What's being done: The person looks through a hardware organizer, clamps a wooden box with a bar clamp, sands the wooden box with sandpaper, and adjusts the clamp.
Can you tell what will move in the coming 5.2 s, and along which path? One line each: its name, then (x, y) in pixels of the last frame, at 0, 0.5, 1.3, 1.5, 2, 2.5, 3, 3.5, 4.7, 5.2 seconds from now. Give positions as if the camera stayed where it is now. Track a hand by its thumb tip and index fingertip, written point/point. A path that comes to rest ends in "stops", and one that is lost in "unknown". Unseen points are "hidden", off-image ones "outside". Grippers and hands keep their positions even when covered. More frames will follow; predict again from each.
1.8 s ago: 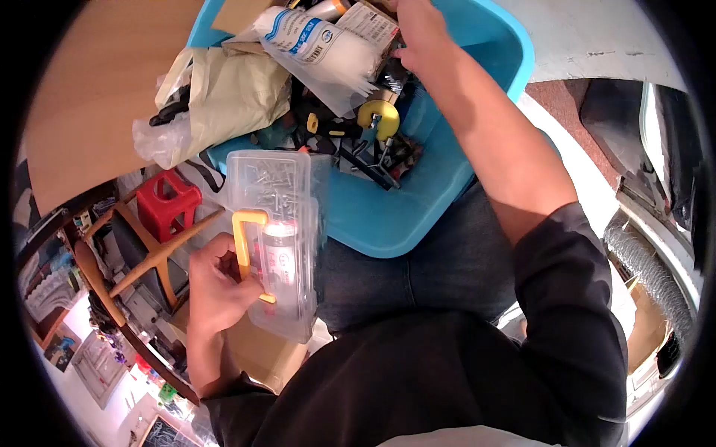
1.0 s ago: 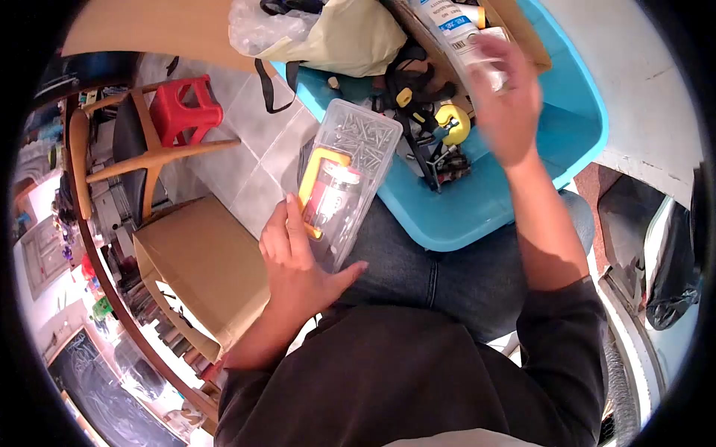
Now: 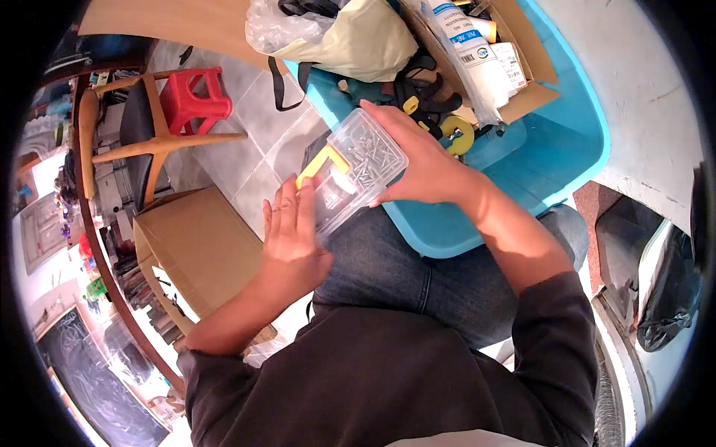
small silver screw: hidden hidden hidden (361, 144) (336, 150) (279, 171) (321, 165) hidden hidden hidden
left hand: (317, 244)/(304, 179) (368, 200)/(353, 142) (365, 153)/(366, 143) (361, 146)/(359, 139) (325, 155)/(325, 157) (264, 171)/(263, 166) (328, 175)/(329, 158) (321, 215)/(306, 189) (289, 221)/(286, 209) (301, 219)/(297, 204)
right hand: (377, 195)/(365, 101) (381, 195)/(368, 108) (388, 186)/(373, 118) (389, 187)/(371, 117) (386, 187)/(368, 120) (378, 182)/(367, 118) stops

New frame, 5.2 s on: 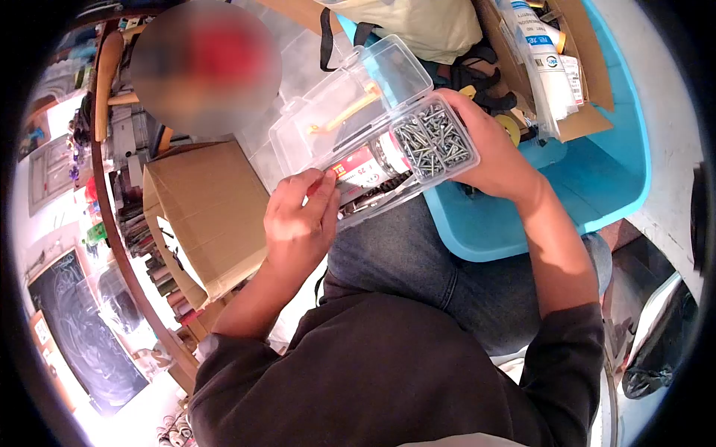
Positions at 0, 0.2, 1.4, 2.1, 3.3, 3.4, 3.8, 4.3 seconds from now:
metal socket wrench tool: hidden hidden (378, 200) (355, 182) (351, 183) (345, 177) (350, 172) (345, 164)
left hand: (334, 192)/(334, 175) (343, 200)/(342, 174) (353, 209)/(348, 206) (322, 196)/(317, 188) (313, 189)/(313, 187) (310, 185)/(308, 182) (318, 175)/(316, 176) (318, 178)/(313, 169)

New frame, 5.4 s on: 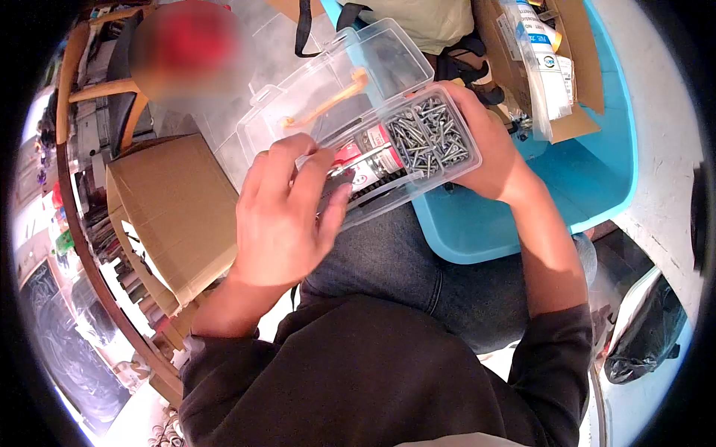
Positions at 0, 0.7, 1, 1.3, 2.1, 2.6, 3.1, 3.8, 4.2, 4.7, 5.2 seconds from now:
metal socket wrench tool: (349, 163) (336, 205) (350, 206) hidden hidden hidden hidden hidden hidden hidden hidden
red and gray staple box: (352, 168) (352, 168) (352, 168) (353, 181) (362, 172) (347, 169) (348, 169) (350, 169) (345, 173) (329, 194) (338, 207)
left hand: (335, 187)/(334, 155) (327, 214)/(317, 190) (343, 225)/(342, 217) (374, 186)/(367, 153) (381, 182)/(376, 144) (381, 171)/(365, 146) (387, 167)/(374, 127) (378, 169)/(371, 133) (364, 185)/(356, 136) (322, 192)/(323, 182) (328, 209)/(330, 207)

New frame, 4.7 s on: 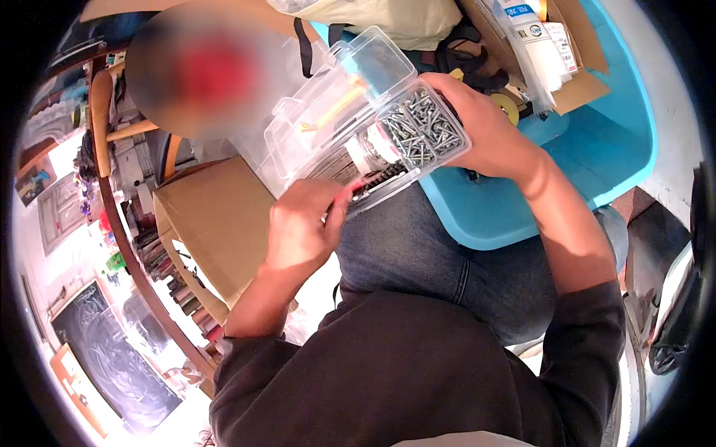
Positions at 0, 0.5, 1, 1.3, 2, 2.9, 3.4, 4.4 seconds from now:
small clear tray of screws: (407, 135) (407, 135) (407, 135) (409, 136) (412, 138) (331, 97) (331, 93) (320, 167)
left hand: (337, 193)/(337, 184) (343, 207)/(343, 204) (388, 173)/(395, 151) (383, 186)/(400, 169) (384, 185)/(398, 171) (304, 120)/(312, 110) (319, 113)/(308, 103) (309, 197)/(297, 156)

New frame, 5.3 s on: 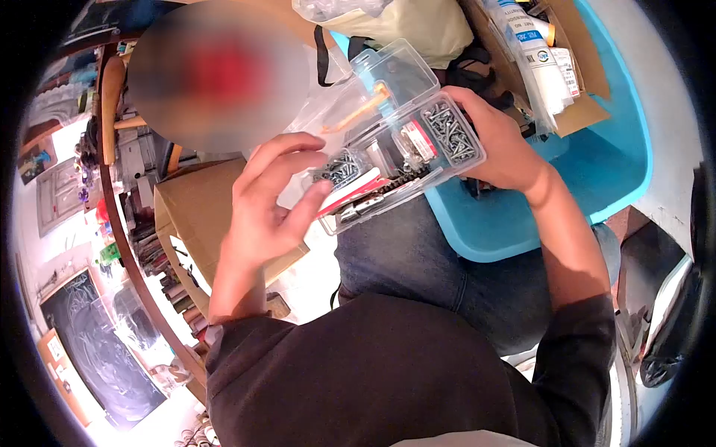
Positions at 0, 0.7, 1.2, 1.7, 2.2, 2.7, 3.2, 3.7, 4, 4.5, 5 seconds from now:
small round clear jar of fasteners: (414, 142) (417, 150) (404, 153) (405, 153) (378, 104) (356, 85) (306, 118) (280, 179) (281, 189) (287, 193) hidden
left hand: (320, 180)/(321, 163) (393, 151)/(421, 133) (372, 171)/(391, 125) (378, 173)/(389, 124) (357, 131)/(357, 81) (339, 79)/(348, 89) (269, 89)/(314, 74) (306, 182)/(309, 159) (299, 186)/(303, 178) (317, 192)/(308, 168) (336, 200)/(324, 162)

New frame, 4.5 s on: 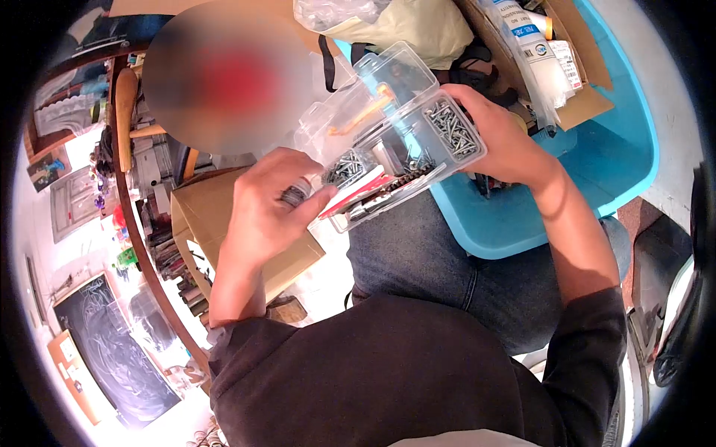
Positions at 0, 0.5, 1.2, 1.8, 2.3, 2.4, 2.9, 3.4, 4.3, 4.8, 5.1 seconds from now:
small clear tray of screws: (346, 170) (348, 173) (347, 171) (411, 163) (435, 155) (431, 151) (432, 148) (427, 140) stops
small round clear jar of fasteners: (295, 193) hidden hidden hidden hidden hidden hidden (351, 183) (387, 160) (399, 158) (392, 151)
left hand: (323, 192)/(315, 169) (343, 199)/(330, 164) (331, 195)/(323, 168) (373, 175)/(384, 148) (404, 163)/(431, 138) (401, 150)/(425, 118) (406, 140)/(422, 110) (380, 202)/(364, 152) (386, 176)/(380, 141) (403, 180)/(395, 130) (402, 169)/(387, 126)

